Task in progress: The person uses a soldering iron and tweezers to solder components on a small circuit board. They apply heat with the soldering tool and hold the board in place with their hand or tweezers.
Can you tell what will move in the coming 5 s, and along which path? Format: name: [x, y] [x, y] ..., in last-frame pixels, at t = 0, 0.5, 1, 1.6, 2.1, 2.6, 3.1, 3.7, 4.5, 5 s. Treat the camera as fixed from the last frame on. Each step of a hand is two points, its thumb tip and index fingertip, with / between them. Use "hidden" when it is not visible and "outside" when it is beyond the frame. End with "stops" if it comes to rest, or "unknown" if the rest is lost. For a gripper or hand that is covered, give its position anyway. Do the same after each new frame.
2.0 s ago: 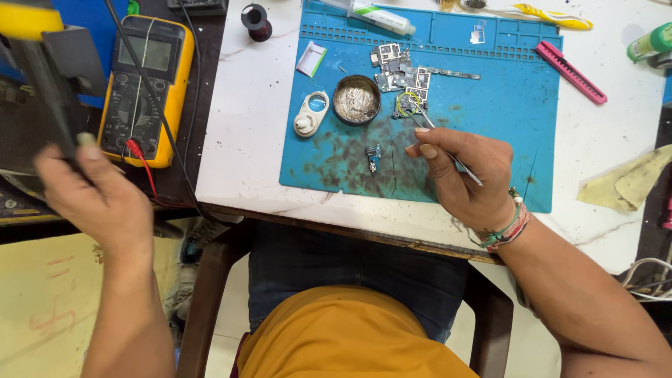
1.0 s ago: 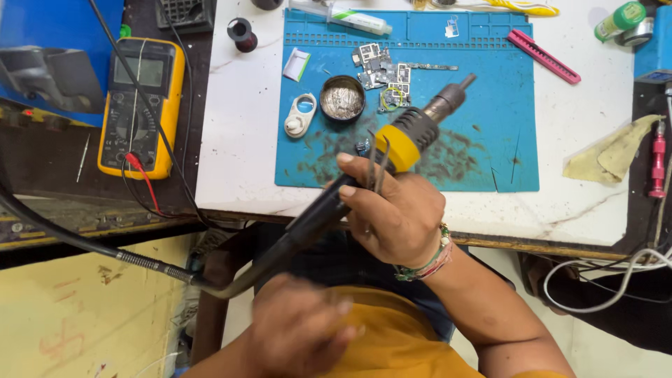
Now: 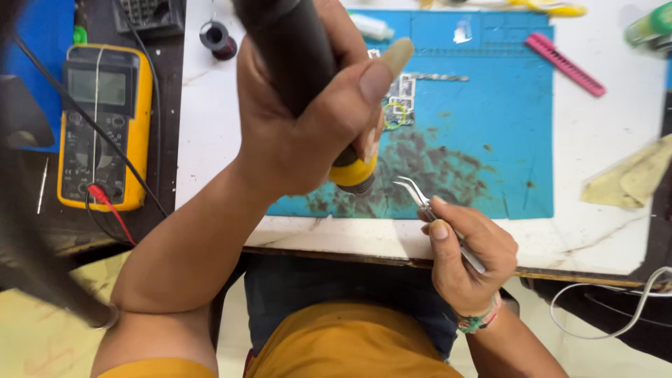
black and yellow hot air soldering gun: [301, 68] [300, 73] [336, 78] [340, 86] [344, 86] [347, 90] [348, 90] [345, 91] [342, 89] [341, 85]
curved metal tweezers: [439, 223] [423, 227] [418, 234] [416, 233] [414, 234] [414, 236] [415, 235] [414, 233] [414, 231] [399, 220]
left hand: [390, 58]/[357, 92] [377, 71]/[350, 99] [408, 89]/[372, 122] [414, 94]/[376, 131] [419, 88]/[380, 132] [423, 92]/[380, 135] [420, 91]/[381, 134] [413, 97]/[385, 128] [411, 94]/[379, 131] [409, 92]/[380, 130]
right hand: [438, 217]/[437, 198] [414, 223]/[418, 204] [409, 228]/[415, 210] [406, 227]/[412, 209] [402, 229]/[409, 208] [401, 228]/[409, 209] [401, 228]/[408, 209] [402, 231]/[409, 210] [405, 229]/[411, 210] [402, 231]/[405, 217]

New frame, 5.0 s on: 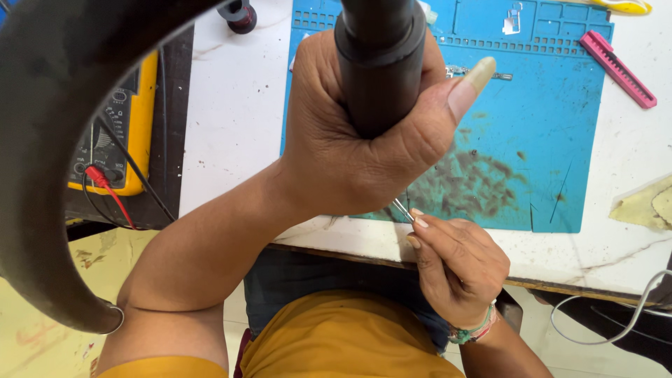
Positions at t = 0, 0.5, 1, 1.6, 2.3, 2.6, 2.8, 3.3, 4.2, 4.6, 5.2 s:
curved metal tweezers: [414, 220] [412, 219] [411, 217] [412, 215] [407, 229] [403, 233] [403, 231] [407, 223] [400, 219] stops
left hand: [462, 94]/[419, 134] [460, 88]/[418, 125] [470, 81]/[422, 125] [465, 82]/[420, 125] [464, 77]/[413, 129] [466, 82]/[421, 130] stops
right hand: [415, 232]/[420, 218] [417, 231]/[419, 218] [416, 230]/[418, 217] [412, 232]/[417, 217] [407, 235]/[417, 224] [403, 239]/[412, 228] [405, 237]/[413, 226] [409, 231]/[417, 218] [401, 229]/[407, 217] stops

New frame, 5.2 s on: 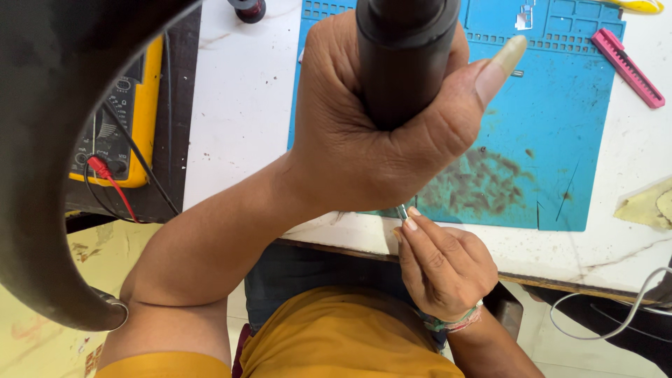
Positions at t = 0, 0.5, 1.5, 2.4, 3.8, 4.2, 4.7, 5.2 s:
black and yellow hot air soldering gun: [404, 63] [406, 62] [404, 63] [402, 65] [403, 62] [154, 321] outside outside
curved metal tweezers: [404, 215] [404, 215] [410, 217] [413, 215] [445, 231] [449, 236] stops
left hand: [492, 76]/[437, 125] [493, 75]/[437, 132] [493, 77]/[438, 124] [492, 77]/[439, 122] [489, 70]/[431, 124] [182, 209]/[191, 201] outside [90, 209]/[120, 181]
right hand: [404, 229]/[411, 217] [404, 227]/[410, 216] [410, 227]/[418, 219] [413, 225]/[418, 215] [449, 235]/[458, 228] [448, 238]/[460, 231] [441, 240]/[455, 234] [440, 242]/[457, 235]

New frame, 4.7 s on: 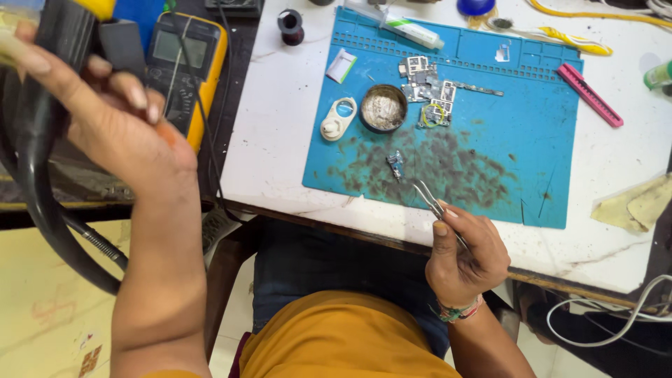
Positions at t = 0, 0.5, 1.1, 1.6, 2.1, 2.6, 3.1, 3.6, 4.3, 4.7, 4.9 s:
black and yellow hot air soldering gun: [58, 58] [105, 85] stops
curved metal tweezers: [441, 214] [440, 212] [456, 215] [459, 215] [462, 201] [458, 198] [467, 187] [454, 165] [449, 169] [448, 172] [454, 173]
small blue circuit board: [396, 164] [396, 164] [394, 165] [393, 164] [393, 164] [388, 166] [389, 173] [391, 180] stops
left hand: [35, 83]/[76, 58] [152, 163]/[179, 143] [369, 165]/[377, 159] [382, 172]/[375, 168] [382, 181]/[374, 157] [381, 182]/[379, 167] [385, 187]/[384, 179] [378, 198]/[379, 174] stops
right hand: [437, 216]/[449, 210] [436, 217]/[450, 209] [453, 221]/[467, 213] [459, 224]/[473, 215] [459, 205]/[472, 192] [455, 203]/[466, 193] [464, 194]/[475, 175] [456, 168]/[458, 155] [452, 174]/[456, 160] [453, 176]/[455, 164] [456, 179]/[460, 165]

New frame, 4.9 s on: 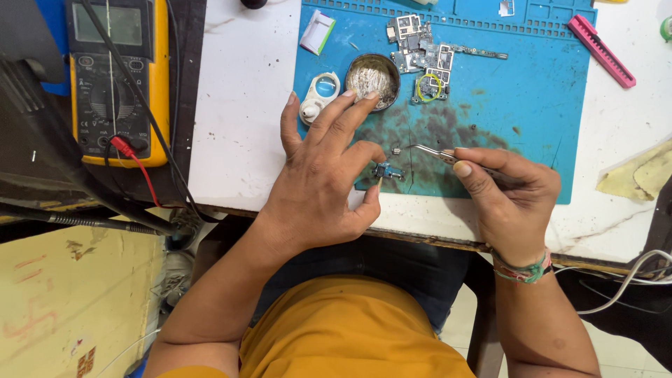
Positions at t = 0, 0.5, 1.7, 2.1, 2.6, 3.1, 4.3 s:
curved metal tweezers: [456, 161] [454, 160] [479, 178] [492, 182] [516, 177] [497, 155] [514, 142]
phone motherboard with yellow wire loop: [436, 73] [436, 73] [436, 73] [436, 73] [436, 73] [436, 73] [441, 127]
left hand: [374, 189]/[374, 165] [391, 197]/[383, 162] [382, 195]/[379, 162] [379, 192]/[377, 166] [379, 190]/[374, 170] stops
right hand: [457, 166]/[461, 151] [454, 163]/[458, 147] [475, 185]/[483, 170] [481, 183]/[494, 176] [482, 173]/[493, 155] [466, 142]/[474, 118] [476, 137]/[480, 116]

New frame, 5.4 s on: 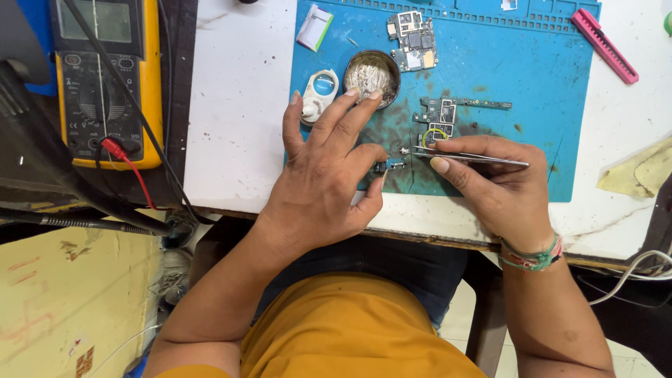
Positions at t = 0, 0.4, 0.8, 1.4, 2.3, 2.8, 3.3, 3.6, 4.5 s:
curved metal tweezers: [467, 156] [457, 149] [471, 123] stops
tiny silver connector: [404, 150] [396, 140] stops
phone motherboard with yellow wire loop: [440, 120] [440, 120] [439, 130] [434, 134] stops
right hand: [440, 164]/[439, 143] [436, 155]/[436, 134] [445, 139]/[461, 104] [428, 148]/[451, 106] [426, 145]/[450, 105] [424, 147]/[451, 106] [424, 150]/[453, 110] stops

